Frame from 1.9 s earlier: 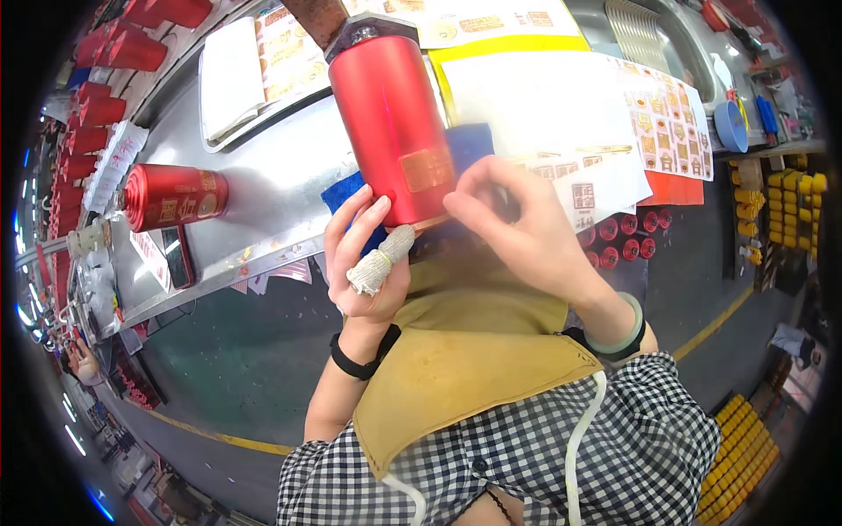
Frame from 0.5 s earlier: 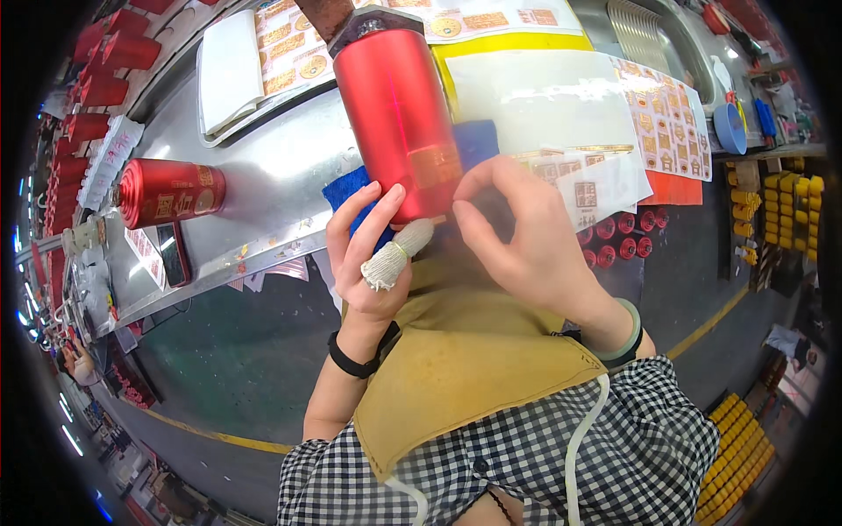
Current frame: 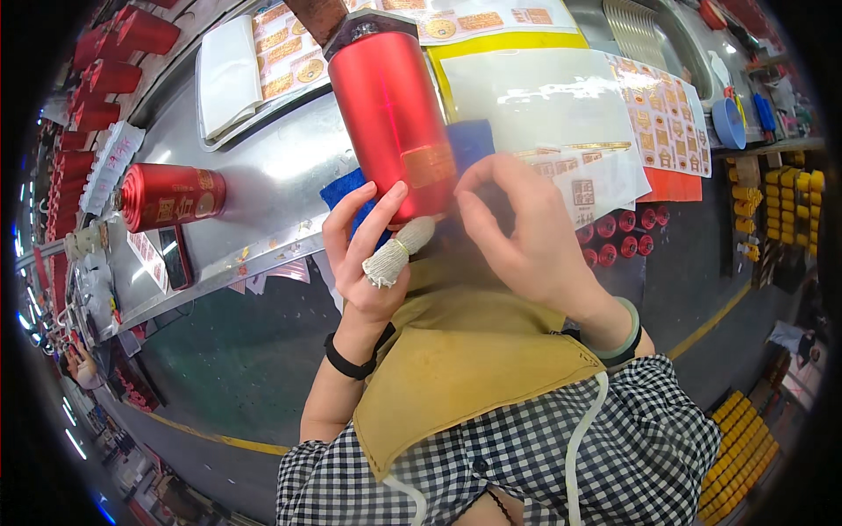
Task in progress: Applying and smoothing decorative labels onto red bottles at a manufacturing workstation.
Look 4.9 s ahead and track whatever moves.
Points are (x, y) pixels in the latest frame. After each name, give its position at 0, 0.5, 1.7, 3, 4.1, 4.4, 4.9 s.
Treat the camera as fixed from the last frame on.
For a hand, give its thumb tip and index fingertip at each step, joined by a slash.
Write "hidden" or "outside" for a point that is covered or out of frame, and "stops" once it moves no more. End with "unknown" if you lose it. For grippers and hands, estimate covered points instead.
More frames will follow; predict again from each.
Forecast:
red bottle with gold labels: (392, 121) (393, 121) (393, 119) (391, 118) (398, 116) (391, 125) (376, 151)
dark flat scraper: (487, 210) (478, 216) (528, 187) (570, 176) (557, 192) (580, 167) hidden
left hand: (407, 222)/(406, 199) (411, 218)/(403, 207) (420, 211)/(427, 202) (415, 214)/(426, 200) (425, 211)/(444, 204) (437, 216)/(420, 176) (428, 238)/(390, 194)
right hand: (468, 202)/(472, 193) (446, 216)/(463, 196) (511, 169)/(511, 165) (563, 147)/(558, 147) (516, 190)/(540, 169) (564, 165)/(573, 154) (650, 27)/(648, 15)

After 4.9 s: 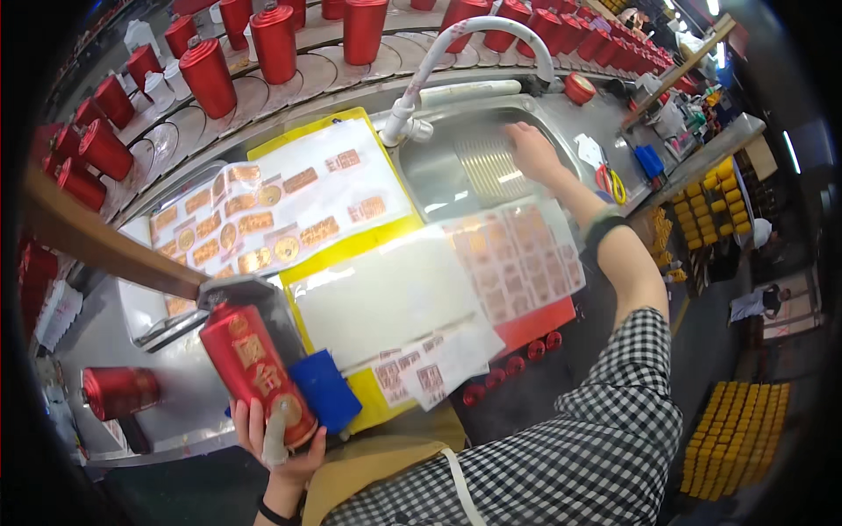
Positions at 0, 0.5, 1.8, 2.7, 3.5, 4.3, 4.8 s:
red bottle with gold labels: (257, 372) (248, 394) (257, 369) (256, 368) (259, 370) (257, 364) (259, 371)
gold-striped decal sheet: (495, 164) (497, 173) (555, 153) (372, 295) (337, 352) stops
small square seal decal: (430, 379) (430, 379) (430, 379) (430, 379) (433, 377) (454, 224) (461, 166)
left hand: (315, 430)/(272, 411) (322, 446)/(274, 434) (314, 424)/(279, 399) (312, 416)/(226, 379) (311, 418)/(228, 380) (308, 421)/(224, 377) (316, 427)/(223, 384)
right hand: (503, 147)/(501, 132) (490, 136)/(487, 134) (602, 97)/(603, 82) (443, 256)/(449, 248) (458, 382)/(448, 379) (444, 299)/(446, 289) (463, 168)/(470, 164)

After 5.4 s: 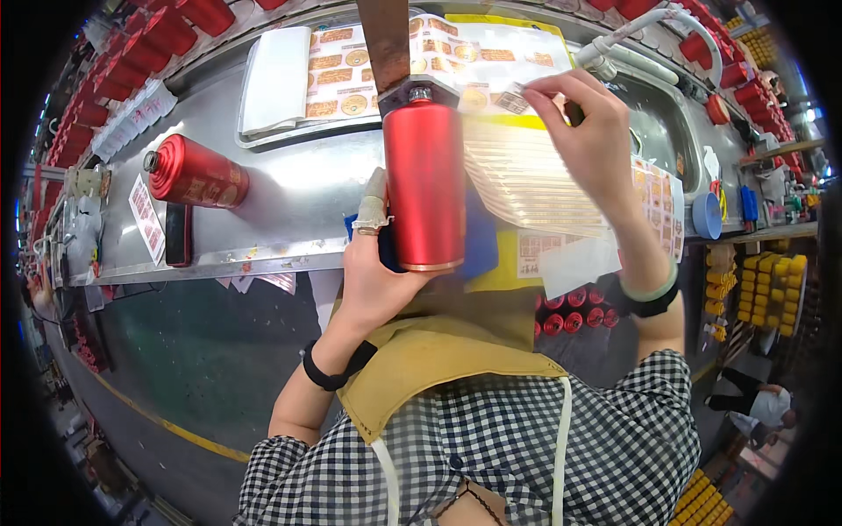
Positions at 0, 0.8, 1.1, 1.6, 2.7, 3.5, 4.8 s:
red bottle with gold labels: (425, 184) (433, 185) (433, 185) (431, 187) (431, 186) (406, 184) (424, 177)
dark flat scraper: (574, 113) hidden hidden (482, 147) hidden hidden hidden
small square seal decal: (513, 99) (436, 157) (438, 157) (436, 162) (435, 156) (390, 158) (412, 148)
left hand: (455, 265)/(384, 170) (432, 178)/(403, 130) (444, 190)/(398, 134) (440, 192)/(398, 136) (432, 188)/(399, 134) (401, 220)/(367, 145) (421, 299)/(354, 201)
right hand: (535, 100)/(539, 94) (459, 140)/(477, 135) (438, 139)/(465, 139) (431, 148)/(465, 140) (435, 141)/(461, 138) (430, 125)/(432, 133) (497, 132)/(474, 131)

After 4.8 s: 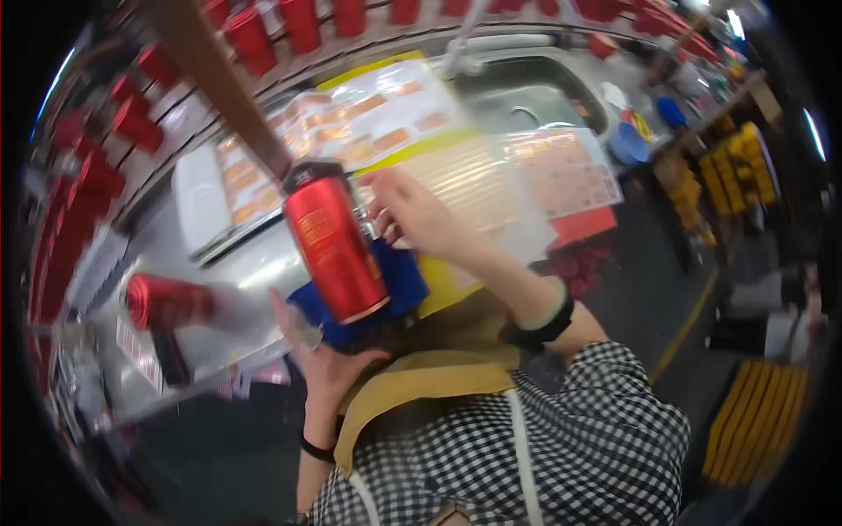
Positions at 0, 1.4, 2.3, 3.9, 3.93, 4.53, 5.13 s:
dark flat scraper: hidden (386, 219) (367, 291) (363, 209) (363, 210) (371, 290) (368, 291)
small square seal decal: (313, 227) (331, 226) (327, 227) stops
left hand: (385, 350)/(286, 293) (314, 255)/(288, 225) (306, 254)/(288, 223) (335, 258)/(294, 224) (336, 258)/(294, 224) (315, 258)/(291, 225) unknown
right hand: (373, 180)/(359, 187) (367, 193)/(359, 186) (361, 278)/(359, 262) (325, 220)/(348, 214) (325, 220)/(348, 214) (363, 272)/(359, 258) (361, 277)/(359, 262)

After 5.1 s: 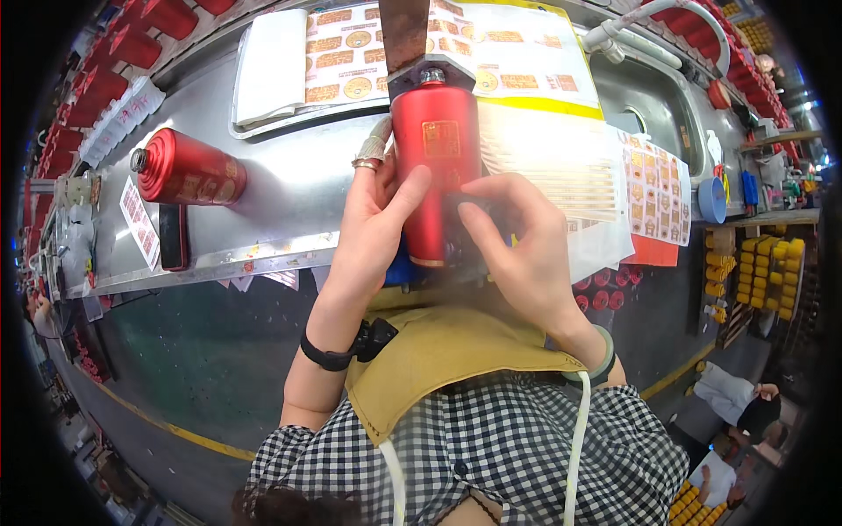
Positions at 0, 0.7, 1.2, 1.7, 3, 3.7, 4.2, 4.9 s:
red bottle with gold labels: (189, 170) (189, 170) (189, 170) (189, 170) (199, 160) (206, 168) (180, 175) (664, 163)
dark flat scraper: (470, 230) (521, 186) (495, 130) (436, 107) hidden hidden (522, 119) (669, 363)
right hand: (468, 211)/(472, 194) (514, 132)/(498, 130) (454, 130)/(470, 122) (452, 112)/(426, 80) (460, 119)/(454, 109) (383, 190)/(386, 187) (514, 129)/(526, 117) (661, 345)/(677, 323)

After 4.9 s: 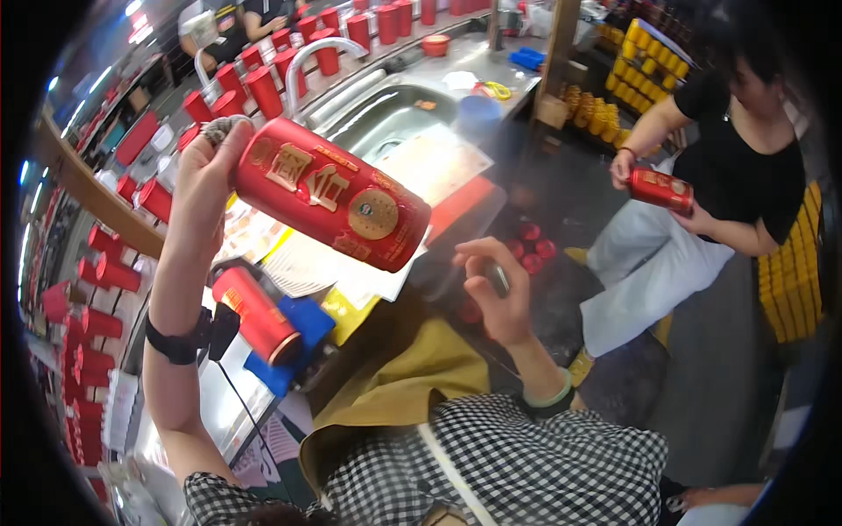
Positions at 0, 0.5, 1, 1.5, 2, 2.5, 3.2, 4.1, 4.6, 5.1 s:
red bottle with gold labels: (329, 195) (543, 166) (604, 154) (635, 153) (676, 177) (723, 231) (720, 234) (558, 182) (262, 363) (186, 408)
dark flat scraper: (496, 277) (588, 285) (620, 261) (637, 249) (654, 279) (651, 328) (648, 333) (567, 329) (537, 223) (348, 284)
left hand: (243, 123)/(257, 128) (484, 78)/(479, 99) (558, 76)/(552, 99) (598, 76)/(591, 89) (646, 93)/(643, 79) (721, 126)/(713, 116) (726, 128)/(714, 110) (425, 46)/(432, 11) unknown
right hand: (458, 280)/(461, 249) (563, 269)/(593, 231) (604, 239)/(638, 212) (629, 229)/(657, 211) (650, 253)/(686, 242) (660, 300)/(702, 303) (655, 306)/(702, 305) (562, 296)/(580, 274) (518, 200)/(510, 172) (321, 291)/(309, 279)

